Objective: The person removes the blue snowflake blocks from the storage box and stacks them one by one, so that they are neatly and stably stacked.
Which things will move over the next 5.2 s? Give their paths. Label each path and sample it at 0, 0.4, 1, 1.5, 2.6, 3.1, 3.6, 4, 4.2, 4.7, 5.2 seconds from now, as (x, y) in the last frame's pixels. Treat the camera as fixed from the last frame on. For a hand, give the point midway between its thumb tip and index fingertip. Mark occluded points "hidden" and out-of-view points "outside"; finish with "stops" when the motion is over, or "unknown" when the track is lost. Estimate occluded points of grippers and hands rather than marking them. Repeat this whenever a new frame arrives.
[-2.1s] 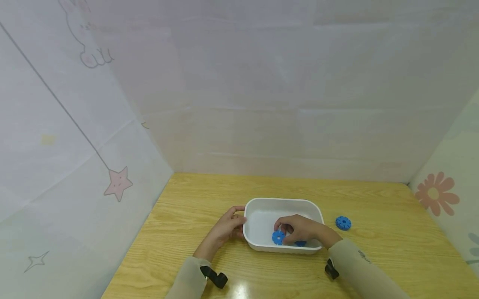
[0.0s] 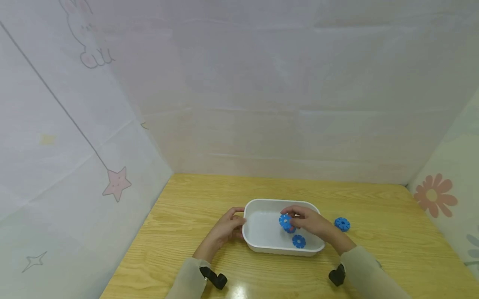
blue snowflake block: (286, 221) (291, 219) (302, 219) (313, 218) (344, 219) stops
right hand: (279, 217) (285, 217) (297, 219) (309, 218) (341, 219) (344, 219) (343, 221) stops

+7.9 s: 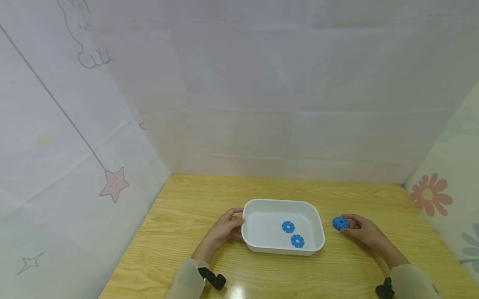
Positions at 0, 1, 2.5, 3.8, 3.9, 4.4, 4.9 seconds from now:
blue snowflake block: (288, 227) (288, 227) (288, 226) (280, 225) (280, 223) (281, 218) (292, 216)
right hand: (335, 223) (311, 207) (281, 228) (274, 227) (274, 225) (275, 220) (285, 219)

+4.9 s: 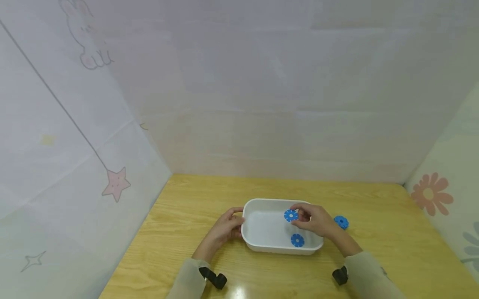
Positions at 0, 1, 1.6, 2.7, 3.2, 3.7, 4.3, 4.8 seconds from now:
blue snowflake block: (291, 215) (324, 215) (338, 217) (346, 219) stops
right hand: (285, 218) (317, 216) (333, 217) (341, 218) (339, 219) stops

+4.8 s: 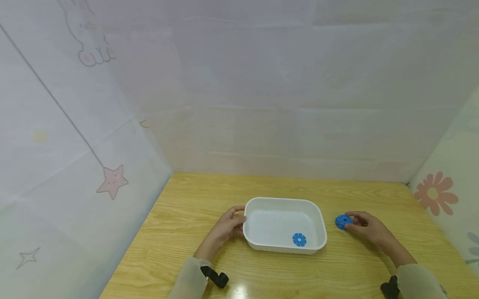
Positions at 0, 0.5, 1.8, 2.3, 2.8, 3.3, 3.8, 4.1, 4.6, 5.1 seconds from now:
blue snowflake block: (299, 239) (299, 239) (299, 239) (293, 239) (285, 233) (283, 232) (283, 232) (284, 231) (283, 226) (295, 220)
right hand: (339, 219) (341, 215) (293, 235) (286, 236) (278, 234) (276, 233) (276, 234) (276, 233) (275, 228) (287, 222)

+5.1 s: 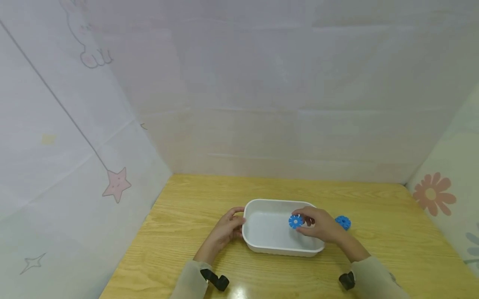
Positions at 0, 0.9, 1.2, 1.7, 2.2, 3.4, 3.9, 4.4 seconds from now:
blue snowflake block: (296, 221) (328, 219) (337, 218) (346, 218) stops
right hand: (287, 223) (321, 219) (330, 218) (339, 218) (340, 218) (338, 219) stops

